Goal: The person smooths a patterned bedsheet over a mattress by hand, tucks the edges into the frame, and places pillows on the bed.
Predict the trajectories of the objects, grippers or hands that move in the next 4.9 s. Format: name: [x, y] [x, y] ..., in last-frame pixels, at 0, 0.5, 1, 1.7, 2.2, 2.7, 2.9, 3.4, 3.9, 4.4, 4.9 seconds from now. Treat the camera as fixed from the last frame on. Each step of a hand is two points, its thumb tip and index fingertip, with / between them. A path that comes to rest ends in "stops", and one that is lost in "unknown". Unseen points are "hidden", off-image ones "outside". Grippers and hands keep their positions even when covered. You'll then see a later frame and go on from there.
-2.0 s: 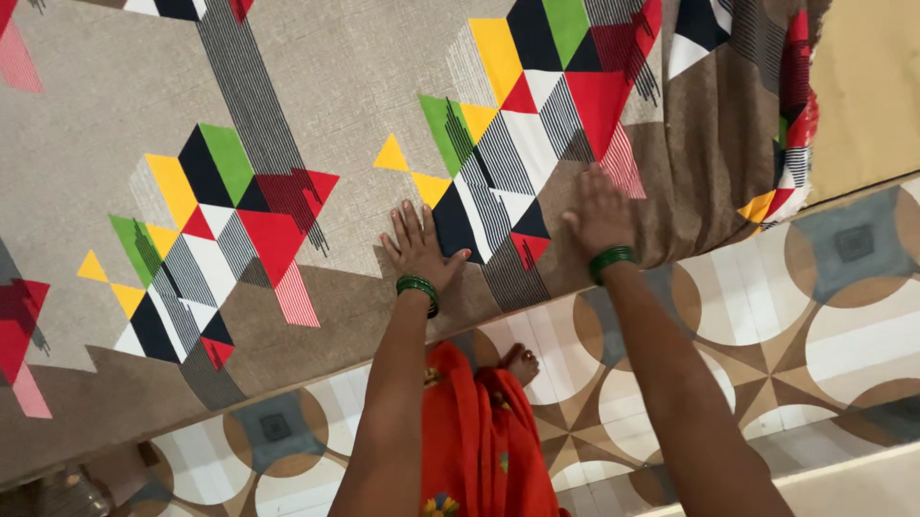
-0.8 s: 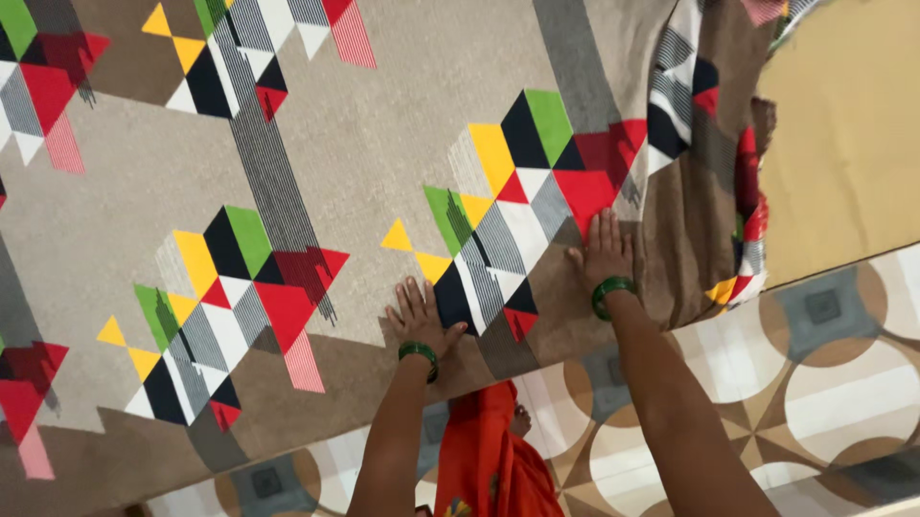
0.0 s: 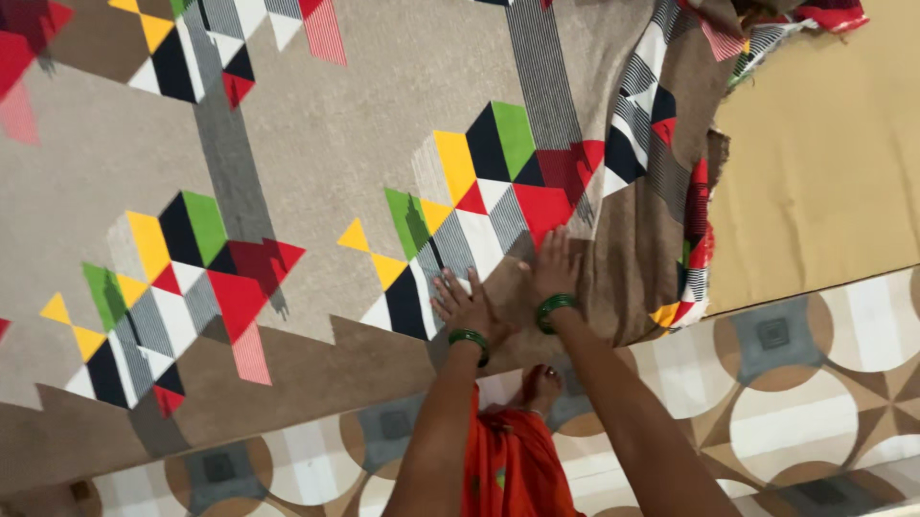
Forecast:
geometric patterned bedsheet: [338, 208] [382, 205] [404, 203] [421, 207] [417, 208] [417, 210] [411, 214] [407, 205] [406, 201] [440, 203] [452, 199]
left hand: [516, 325]/[467, 268] [535, 327]/[483, 265] [538, 326]/[486, 265] [533, 327]/[481, 268] [532, 325]/[480, 266] [531, 328]/[479, 267] [530, 328]/[478, 268] [526, 329]/[475, 271] [525, 330]/[475, 273] [613, 302]/[558, 259] [619, 312]/[562, 263]
right hand: [520, 264]/[550, 229] [551, 270]/[564, 231] [550, 283]/[564, 244] [675, 239]/[702, 219] [720, 262]/[727, 260] [660, 236]/[693, 214] [664, 235]/[685, 229] [686, 258]/[692, 253] [686, 254]/[686, 250] [680, 263]/[675, 257] [743, 217]/[741, 216]

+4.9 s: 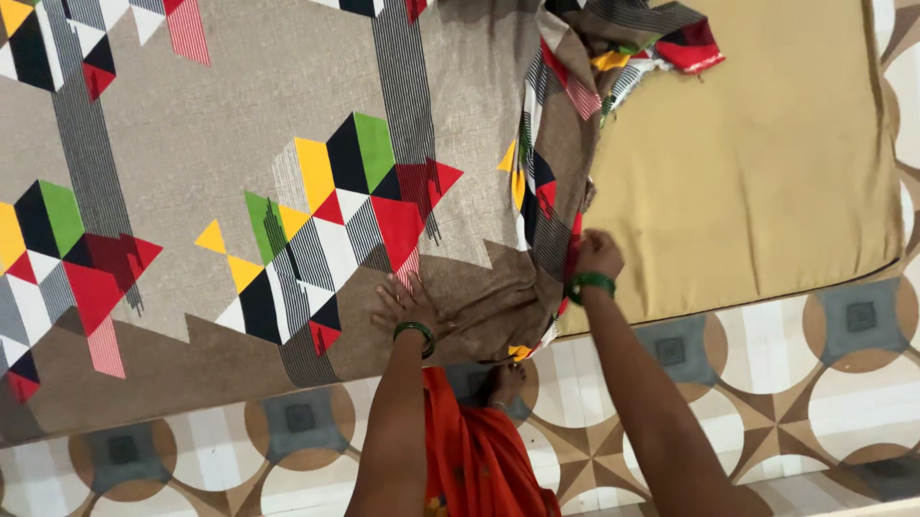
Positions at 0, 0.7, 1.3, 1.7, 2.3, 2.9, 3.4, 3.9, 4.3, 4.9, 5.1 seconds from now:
geometric patterned bedsheet: [287, 201] [304, 206] [307, 204] [300, 187] [299, 182] [345, 198] [363, 189] [344, 176] [381, 168] [405, 183] [401, 195]
left hand: [458, 324]/[407, 273] [459, 329]/[409, 276] [459, 330]/[407, 278] [454, 330]/[406, 277] [481, 324]/[443, 285] [657, 326]/[655, 280] [649, 305]/[644, 290] [665, 324]/[663, 315] [684, 331]/[682, 326] [702, 360]/[692, 358] [702, 351]/[695, 346]
right hand: [587, 237]/[587, 236] [626, 253]/[635, 252] [592, 256]/[613, 232] [604, 266]/[603, 242] [637, 280]/[640, 268] [657, 278]/[654, 268] [662, 273]/[660, 271] [695, 259]/[692, 258] [731, 287]/[735, 284] [709, 277]/[707, 275] [735, 272]/[754, 271]

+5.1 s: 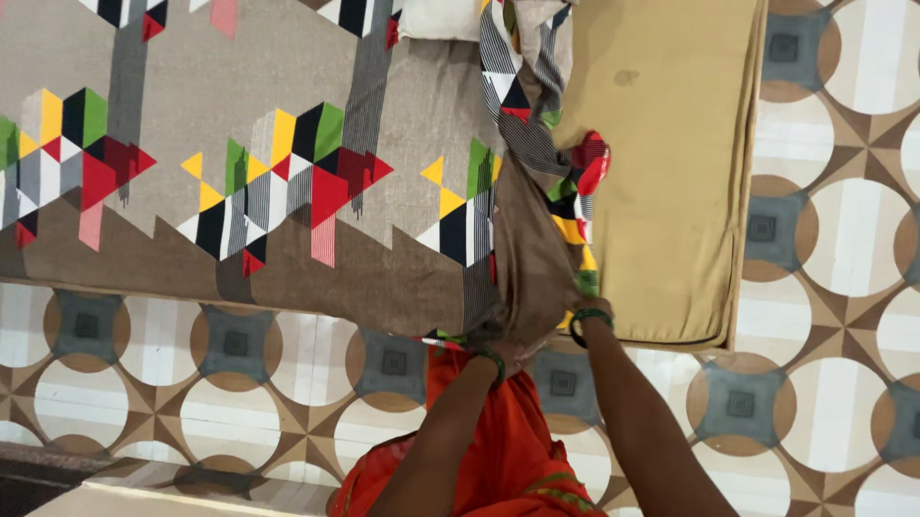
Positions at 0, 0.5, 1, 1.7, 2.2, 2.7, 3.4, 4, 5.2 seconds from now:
geometric patterned bedsheet: [287, 158] [298, 160] [290, 160] [303, 160] [311, 158] [350, 149] [372, 153] [376, 167] [368, 161]
left hand: [521, 360]/[520, 355] [543, 347]/[557, 328] [562, 375]/[573, 345] [537, 329]/[539, 305] [510, 297]/[506, 263] [498, 259]/[502, 252] [507, 263]/[512, 243] [533, 285]/[543, 271] [514, 294]/[523, 283]
right hand: [563, 299]/[584, 303] [544, 318]/[540, 305] [559, 282]/[567, 269] [610, 316]/[628, 308] [580, 258]/[577, 225] [637, 253]/[656, 256] [589, 232]/[591, 221] [638, 248]/[638, 253] [627, 244]/[635, 223]

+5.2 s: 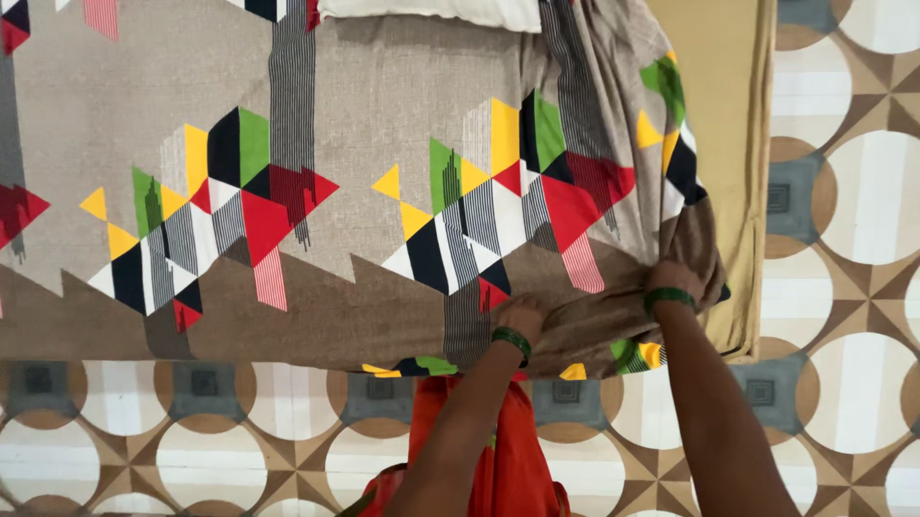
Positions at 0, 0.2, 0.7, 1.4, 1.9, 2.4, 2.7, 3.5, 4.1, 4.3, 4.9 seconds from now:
geometric patterned bedsheet: [352, 180] [352, 183] [349, 186] [312, 172] [264, 140] [228, 109] [218, 87] [182, 103] stops
off-white pillow: hidden hidden hidden hidden hidden hidden hidden outside outside outside [252, 102]
left hand: [534, 323]/[543, 309] [537, 321]/[545, 309] [478, 284]/[470, 260] [460, 271]/[460, 262] [408, 181]/[386, 120] [362, 126]/[313, 56] [373, 117]/[329, 45] [374, 120]/[335, 48] [374, 123]/[339, 55] [373, 123]/[337, 55] [374, 119]/[330, 56]
right hand: [667, 261]/[673, 234] [668, 275]/[667, 274] [595, 233]/[610, 230] [601, 232]/[609, 230] [430, 177]/[417, 116] [410, 160]/[394, 94] [412, 143]/[396, 88] outside outside outside [327, 39]/[330, 14]

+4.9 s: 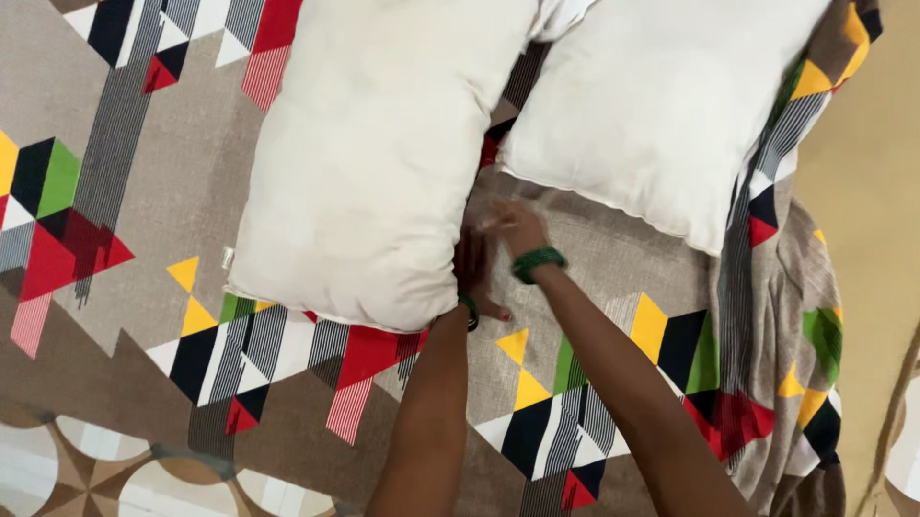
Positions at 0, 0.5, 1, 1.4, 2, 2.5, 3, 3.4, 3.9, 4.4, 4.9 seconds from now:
geometric patterned bedsheet: [388, 352] [388, 352] [388, 352] [388, 352] [388, 352] [388, 352] [388, 352] [388, 352] [462, 388] [481, 385] [493, 382]
white pillow: [654, 101] [613, 92] [589, 100] [521, 148] [259, 206] [272, 132] [286, 144] [272, 256] stops
left hand: [491, 283]/[474, 228] [494, 279]/[480, 224] [421, 195]/[400, 143] [424, 158]/[430, 153] [275, 159]/[257, 118] [237, 221]/[218, 203] [273, 264]/[265, 261] [439, 310]/[376, 300] [528, 381]/[494, 336] [543, 419]/[513, 364] [536, 417]/[509, 362]
right hand: [486, 223]/[494, 198] [621, 138]/[616, 144] [582, 174]/[586, 165] [519, 243]/[522, 228] [469, 223]/[497, 172] [378, 201]/[391, 197] [397, 236]/[409, 228] [493, 325]/[512, 295] [554, 357]/[583, 326] [594, 365]/[630, 345] [562, 413]/[585, 380]

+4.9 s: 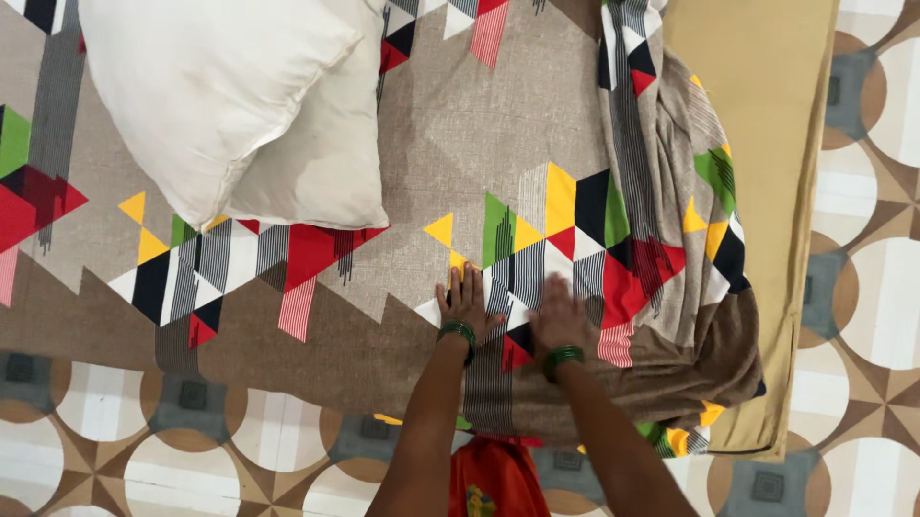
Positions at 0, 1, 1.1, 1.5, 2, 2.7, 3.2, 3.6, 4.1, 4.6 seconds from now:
geometric patterned bedsheet: [410, 237] [422, 260] [426, 263] [439, 287] [430, 286] [442, 284] [444, 290] [432, 284] stops
left hand: [504, 316]/[474, 269] [504, 296]/[474, 248] [509, 294]/[474, 250] [534, 353]/[512, 310] [542, 369]/[505, 318] [538, 398]/[522, 337] [512, 378]/[506, 336] [504, 377]/[503, 338] [514, 403]/[507, 359] [516, 417]/[511, 367]
right hand: [530, 310]/[549, 278] [547, 287]/[569, 257] [545, 281]/[568, 249] [520, 329]/[537, 297] [576, 343]/[604, 314] [595, 388]/[619, 354] [717, 379]/[744, 374] [642, 351]/[643, 340] [672, 374]/[693, 360] [699, 390]/[718, 389]

